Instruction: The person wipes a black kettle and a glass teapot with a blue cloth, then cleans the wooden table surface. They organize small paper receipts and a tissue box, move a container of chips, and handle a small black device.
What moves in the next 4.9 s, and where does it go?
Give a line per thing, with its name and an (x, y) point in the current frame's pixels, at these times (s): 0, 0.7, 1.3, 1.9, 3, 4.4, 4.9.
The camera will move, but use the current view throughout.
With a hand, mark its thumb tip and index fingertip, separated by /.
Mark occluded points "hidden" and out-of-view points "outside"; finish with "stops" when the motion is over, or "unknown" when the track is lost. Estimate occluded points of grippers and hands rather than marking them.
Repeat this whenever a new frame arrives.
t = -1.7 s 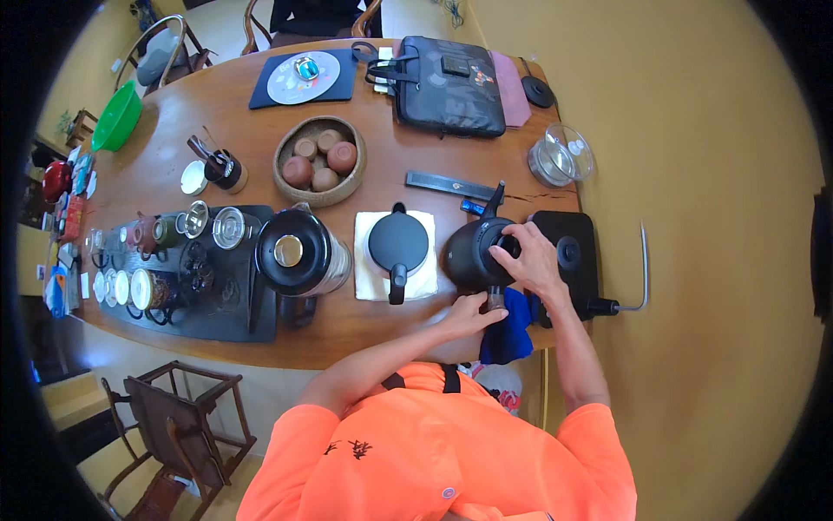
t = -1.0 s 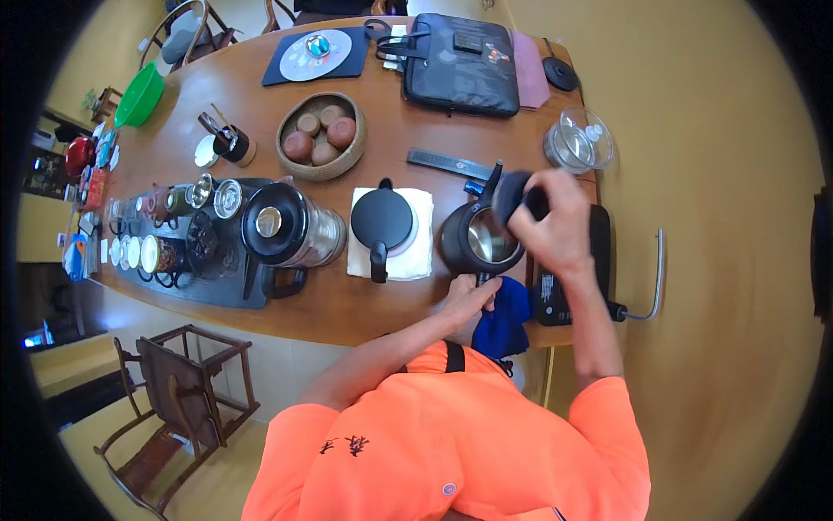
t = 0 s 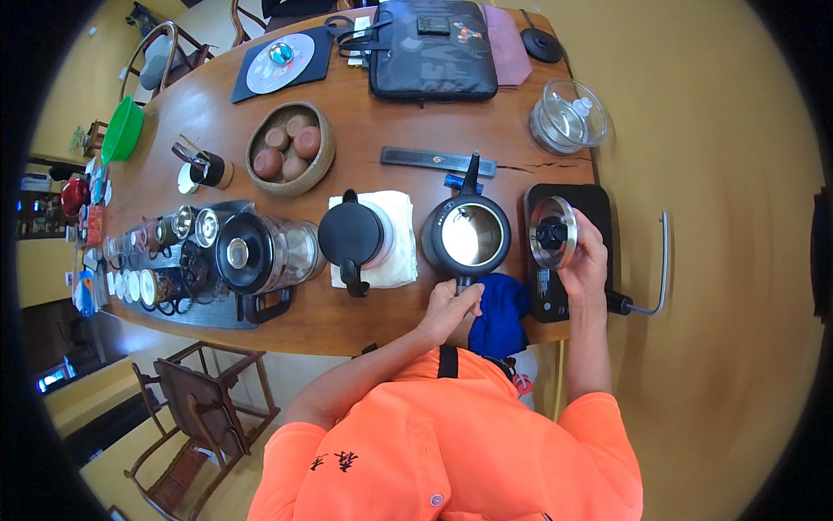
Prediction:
black gooseneck kettle: (466, 236) (463, 236) (454, 238) (451, 239) (449, 243) (423, 262) (423, 262)
black kettle lid with steel underside: (553, 233) (544, 241) (477, 238) stops
left hand: (481, 287)/(478, 305) (476, 294)/(471, 312) (485, 289)/(483, 308) (486, 290)/(484, 306) (488, 285)/(486, 300) (375, 290)/(357, 277) (398, 271)/(393, 273)
right hand: (575, 223)/(559, 206) (561, 235)/(550, 219) (469, 247)/(479, 221) (467, 248)/(478, 222) (462, 248)/(480, 223) (385, 262)/(405, 243) (363, 264)/(389, 197)

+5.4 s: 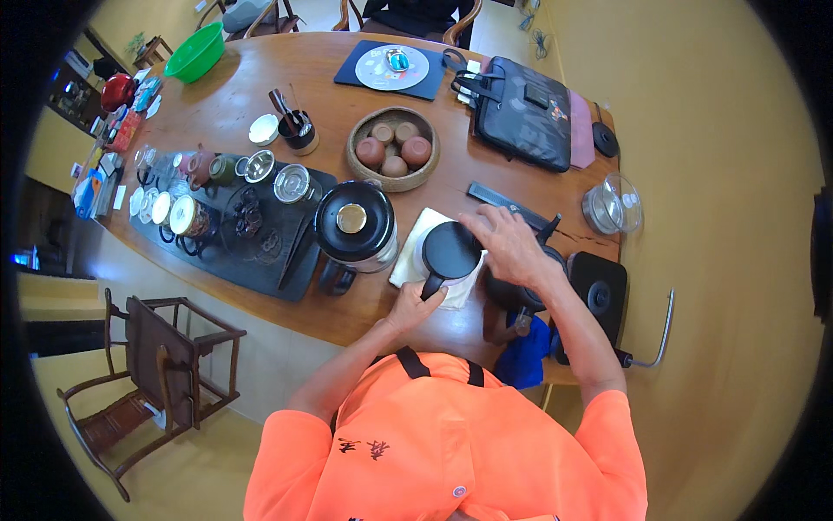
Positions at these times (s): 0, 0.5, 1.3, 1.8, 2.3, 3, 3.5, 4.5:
black round thermos lid: (450, 249) (448, 251) (448, 250) (453, 243) (531, 254) (544, 267) (535, 270) (448, 247)
left hand: (445, 290)/(430, 302) (445, 289)/(435, 299) (444, 290)/(441, 291) (446, 289)/(437, 294) (448, 308)/(436, 311) (443, 311)/(436, 311) (445, 293)/(437, 302) (462, 298)/(459, 294)
right hand: (493, 251)/(463, 215) (465, 280)/(435, 259) (442, 264)/(453, 210) (445, 259)/(449, 211) (564, 245)/(529, 228) (577, 263)/(543, 237) (564, 269)/(538, 239) (442, 273)/(444, 225)

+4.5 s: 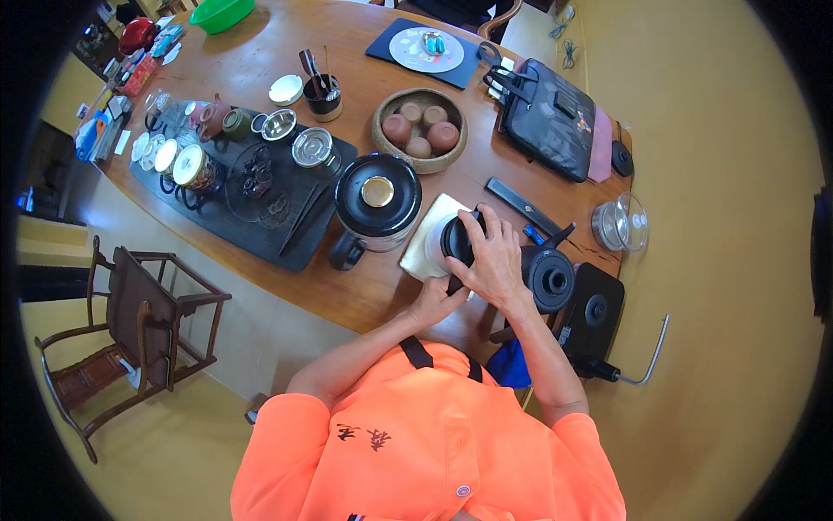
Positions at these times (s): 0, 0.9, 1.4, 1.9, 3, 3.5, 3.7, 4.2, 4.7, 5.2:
left hand: (467, 290)/(464, 285) (468, 288)/(459, 294) (469, 287)/(457, 296) (469, 287)/(458, 296) (471, 288)/(462, 293) (475, 286)/(466, 292) (478, 287)/(471, 292) (465, 282)/(466, 278) (459, 277)/(461, 274) (456, 265)/(458, 277)
right hand: (454, 262)/(465, 214) (459, 253)/(472, 209) (474, 267)/(465, 217) (481, 261)/(471, 215) (454, 231)/(493, 203) (451, 237)/(489, 216) (491, 235)/(512, 242) (476, 266)/(470, 289) (471, 263)/(460, 285) (488, 329)/(479, 337)

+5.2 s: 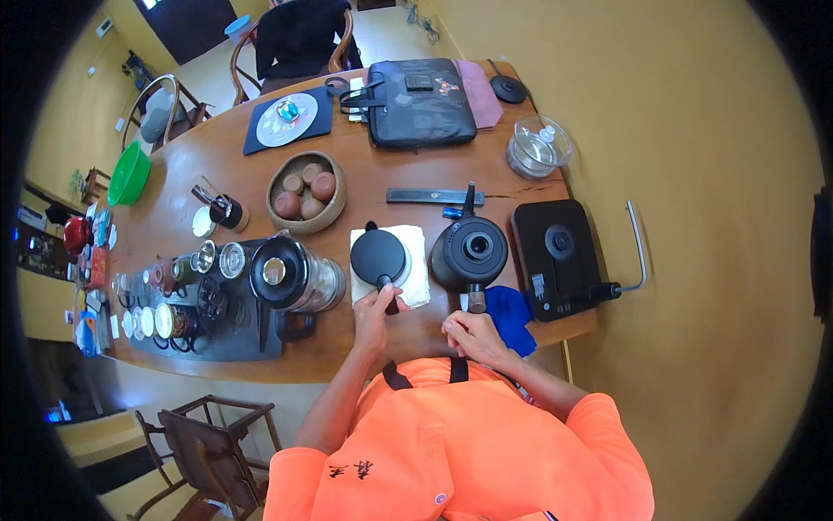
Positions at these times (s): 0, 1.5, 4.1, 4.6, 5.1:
blue cloth: (509, 319) (509, 319) (504, 314) (500, 321) (493, 241)
long flat dark case: (435, 197) (435, 197) (424, 166) stops
left hand: (387, 285)/(400, 293) (469, 320)/(462, 308) (320, 485)/(318, 465) (474, 315)/(463, 302) (482, 298)/(481, 305)
right hand: (446, 323)/(446, 334) (484, 210)/(477, 183) (495, 331)/(502, 306) (506, 324)/(512, 297) (509, 273)/(501, 238)

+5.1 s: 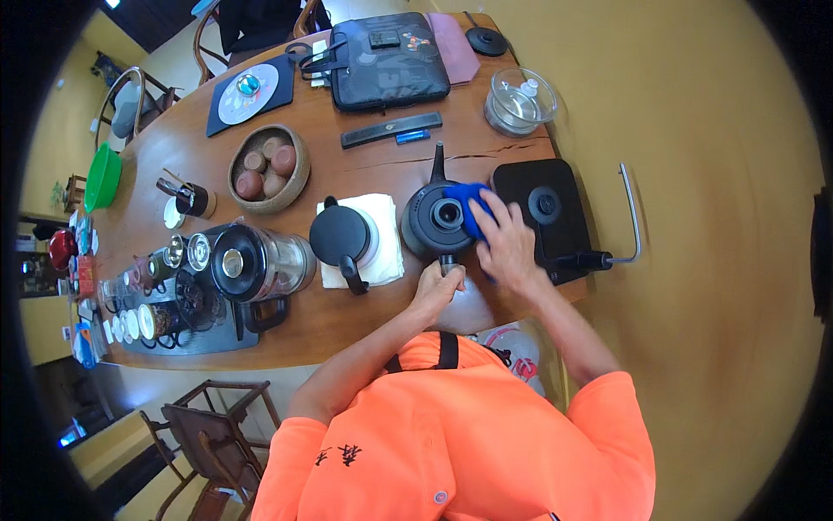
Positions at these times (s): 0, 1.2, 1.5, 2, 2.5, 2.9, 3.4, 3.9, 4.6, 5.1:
black gooseneck kettle: (439, 219) (438, 218) (456, 223) (460, 238) (462, 283) (504, 313) (436, 174) (442, 184) (435, 169) (441, 195)
black kettle lid with steel underside: (446, 214) (446, 214) (455, 208) (455, 226) (459, 289) (498, 318) (424, 150) (431, 156) (437, 150) (438, 173)
blue cloth: (470, 208) (485, 258) (501, 223) (538, 184) (535, 205) (460, 241) (510, 197) (487, 242) (489, 223) (529, 278)
left hand: (461, 270)/(460, 277) (458, 269)/(460, 275) (442, 275)/(441, 275) (422, 300)/(423, 300) (394, 340)/(394, 335) (409, 343)/(427, 318) (400, 247)/(403, 247) (421, 235)/(423, 247) (390, 209)/(426, 231) (420, 237)/(437, 252)
right hand: (488, 244)/(477, 206) (491, 259)/(490, 224) (503, 214)/(501, 186) (526, 189)/(522, 158) (534, 197)/(498, 174) (442, 255)/(415, 250) (505, 191)/(507, 163) (467, 265)/(465, 251) (470, 248)/(469, 218) (529, 272)/(536, 241)

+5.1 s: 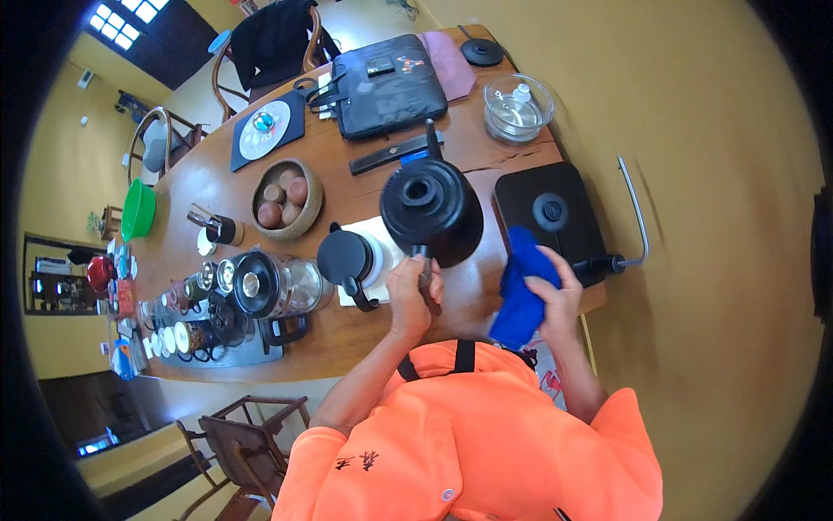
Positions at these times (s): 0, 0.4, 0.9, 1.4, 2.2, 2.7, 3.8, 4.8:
black gooseneck kettle: (431, 212) (449, 233) (454, 237) stops
black kettle lid with steel underside: (418, 193) (451, 222) (460, 229) stops
white thermos jug with black handle: (355, 262) (355, 262) (355, 262) (355, 262) (355, 272) (352, 268) (327, 283) (343, 256)
black round thermos lid: (344, 258) (344, 258) (344, 258) (344, 258) (344, 258) (344, 258) (303, 257) (335, 246)
blue cloth: (525, 289) (554, 313) (549, 306) (499, 306) (334, 255) (370, 284) (384, 248) (474, 336)
left hand: (414, 254)/(434, 267) (450, 272)/(462, 283) (468, 277)/(477, 286) (431, 315)/(420, 303) (383, 281)/(392, 288) (371, 285)/(379, 285) (293, 304)/(301, 322) (342, 275)/(345, 289)
right hand: (531, 283)/(538, 251) (567, 306)/(572, 273) (560, 299)/(566, 262) (508, 303)/(510, 260) (333, 253)/(325, 237) (372, 285)/(370, 255) (378, 230)/(376, 211) (480, 332)/(480, 302)

